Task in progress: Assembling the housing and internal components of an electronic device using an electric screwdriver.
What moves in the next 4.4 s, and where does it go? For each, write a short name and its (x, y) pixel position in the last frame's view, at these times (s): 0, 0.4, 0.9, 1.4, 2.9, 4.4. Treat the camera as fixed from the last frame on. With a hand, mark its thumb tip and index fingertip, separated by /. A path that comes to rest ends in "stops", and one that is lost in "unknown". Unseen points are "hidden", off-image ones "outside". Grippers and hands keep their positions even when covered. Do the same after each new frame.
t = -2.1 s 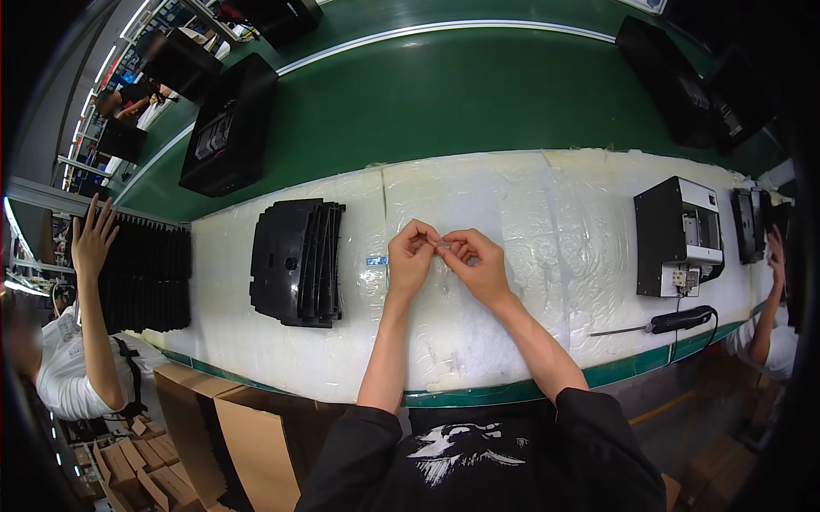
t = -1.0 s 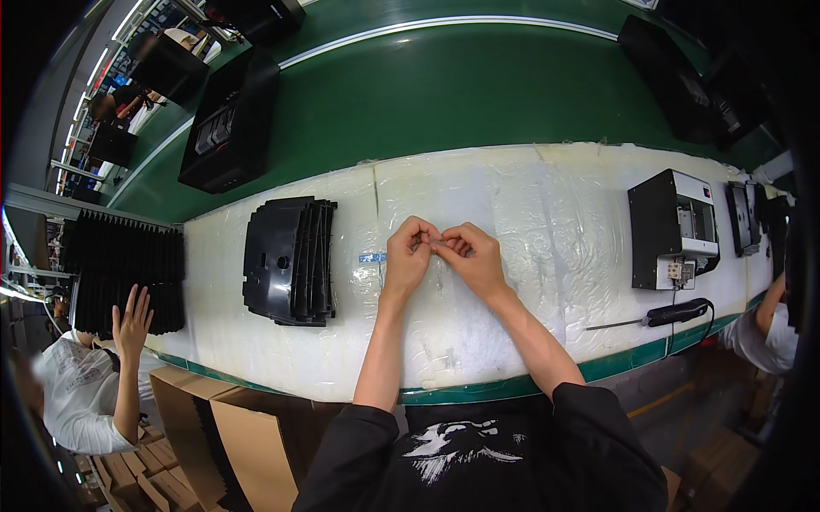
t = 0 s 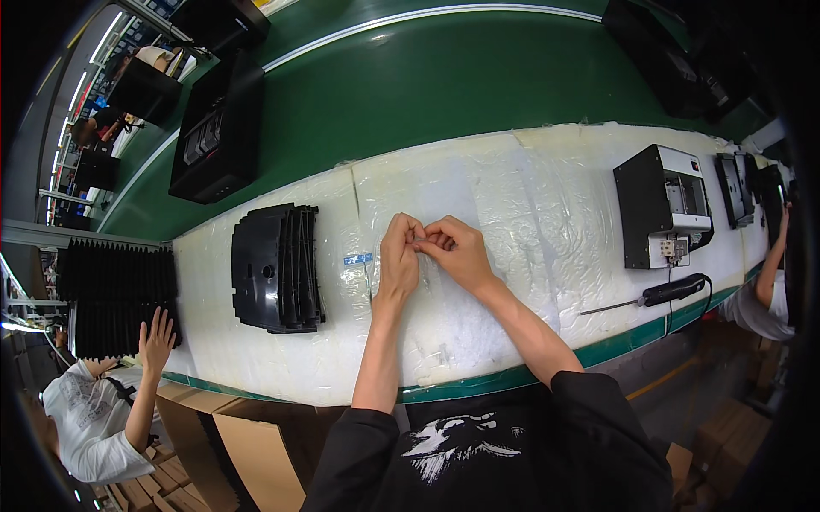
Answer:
left hand: (408, 245)/(416, 237) (406, 241)/(410, 230) (406, 244)/(411, 233) (406, 246)/(412, 233) (404, 241)/(407, 231) (396, 231)/(397, 214)

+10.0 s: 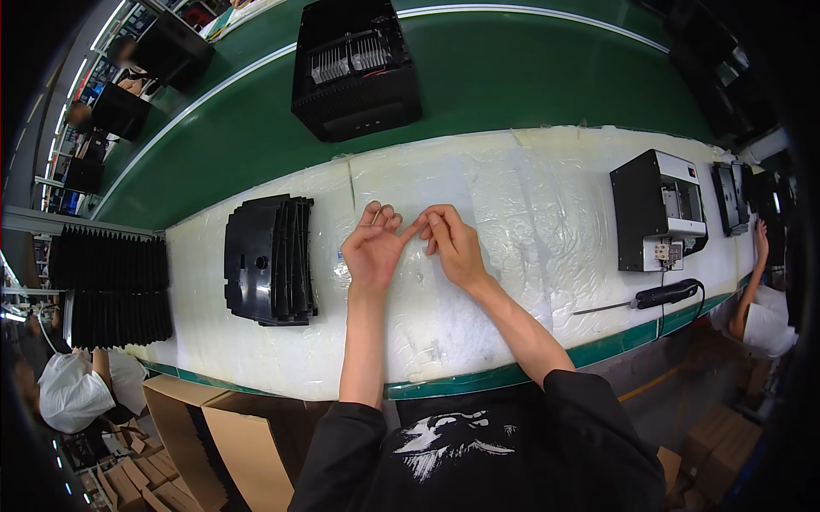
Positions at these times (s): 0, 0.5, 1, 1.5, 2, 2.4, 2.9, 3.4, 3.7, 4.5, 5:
left hand: (377, 231)/(376, 207) (379, 229)/(381, 205) (381, 232)/(382, 206) (395, 246)/(389, 208) (397, 248)/(389, 209) (396, 247)/(388, 208) (399, 246)/(392, 211) (394, 246)/(385, 208) (391, 248)/(382, 210) (385, 247)/(376, 209) (400, 235)/(397, 211)
right hand: (434, 217)/(424, 219) (428, 221)/(422, 227) (422, 226)/(420, 231) (409, 237)/(421, 235) (408, 240)/(420, 235) (410, 237)/(421, 235) (407, 241)/(421, 236) (408, 238)/(420, 234) (402, 238)/(414, 235) (399, 238)/(409, 234) (406, 238)/(412, 230)

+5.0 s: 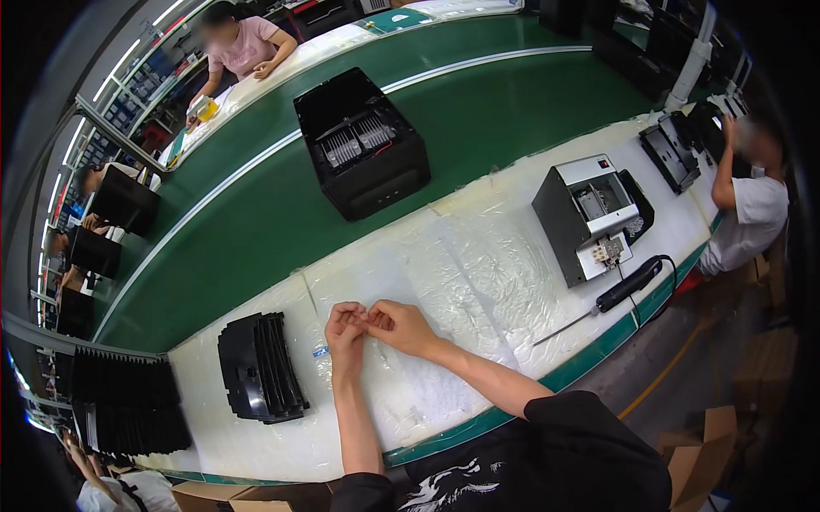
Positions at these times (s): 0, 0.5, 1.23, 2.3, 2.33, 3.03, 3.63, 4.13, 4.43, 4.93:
black device housing with heat sinks: (361, 145) (365, 133) (360, 147) (383, 313) (395, 306) (393, 316) (395, 321) (399, 323) (388, 328) (389, 325)
bundled black power cord: hidden hidden hidden hidden hidden hidden (427, 268) (568, 437) (523, 389) (526, 382)
left hand: (360, 325)/(352, 306) (384, 179)/(380, 146) (357, 185)/(368, 161) (428, 430)/(431, 415) (435, 428)/(438, 413) (439, 426)/(439, 416) (478, 395)/(458, 354) (493, 403)/(496, 380) (481, 396)/(476, 374) (471, 401)/(471, 388)
right hand: (366, 326)/(370, 318) (367, 314)/(372, 312) (366, 310)/(371, 309) (437, 366)/(425, 346) (432, 323)/(426, 299) (401, 284)/(394, 274) (472, 282)/(452, 224) (580, 423)/(560, 419) (512, 397)/(514, 385) (495, 395)/(508, 391)

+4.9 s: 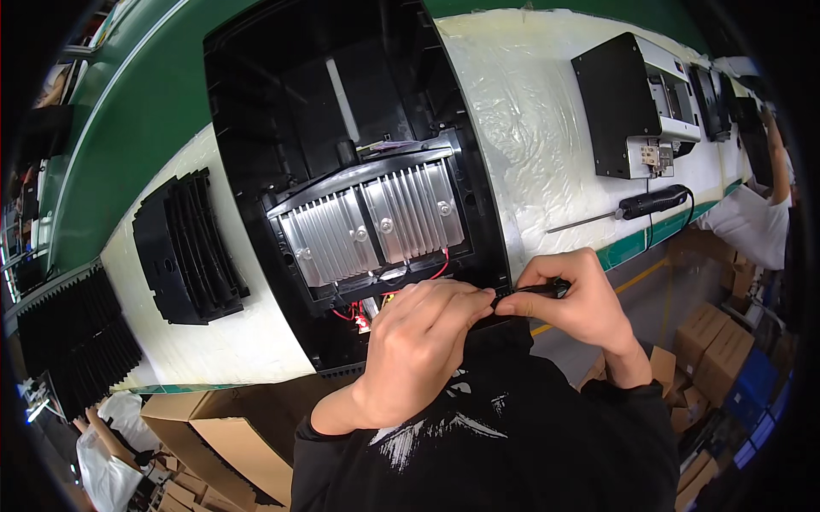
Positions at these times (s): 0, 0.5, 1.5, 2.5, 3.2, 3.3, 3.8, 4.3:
black device housing with heat sinks: (359, 179) (359, 186) (364, 170) (354, 203) (354, 203) (354, 203) (384, 187) (380, 186)
bundled black power cord: (545, 291) (543, 297) (539, 303) (561, 295) stops
black plastic divider panel: (167, 253) (167, 253) (167, 253) (168, 250) (207, 307) (225, 301) (333, 41) (336, 102)
left hand: (476, 310)/(481, 295) (482, 315)/(483, 294) (502, 302)/(494, 291) (182, 243)/(136, 241) (201, 440)/(159, 224) (266, 398)/(159, 244) (299, 241)/(253, 187) (301, 250)/(252, 185)
right hand: (507, 303)/(521, 299) (518, 306)/(523, 296) (527, 284)/(547, 280) (541, 255)/(539, 261) (395, 387)/(312, 327) (411, 300)/(324, 285) (477, 53)/(490, 35) (474, 88)/(479, 61)

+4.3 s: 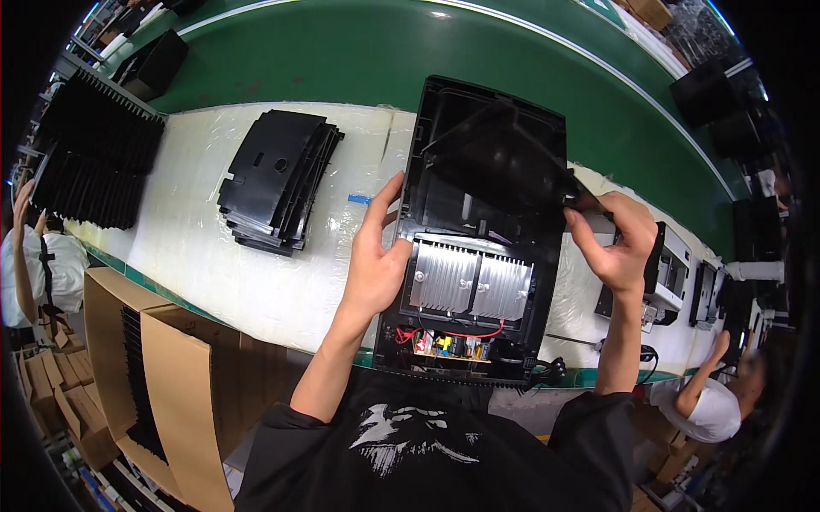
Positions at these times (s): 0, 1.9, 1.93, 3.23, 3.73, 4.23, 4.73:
black plastic divider panel: (506, 173) (474, 207) (473, 207) (487, 220) stops
black electric screwdriver: (642, 353) (642, 353) (642, 353) (642, 353) (618, 353) (695, 428) (703, 434)
left hand: (401, 242)/(400, 175) (403, 243)/(408, 176) (403, 244)/(408, 176) (395, 252)/(419, 206) (388, 251)/(412, 201) stops
right hand: (576, 213)/(587, 202) (527, 230)/(536, 218) (526, 229)/(535, 218) (661, 321)/(666, 318) (630, 342)/(630, 365) (715, 446)/(720, 429) (704, 474)/(717, 420)

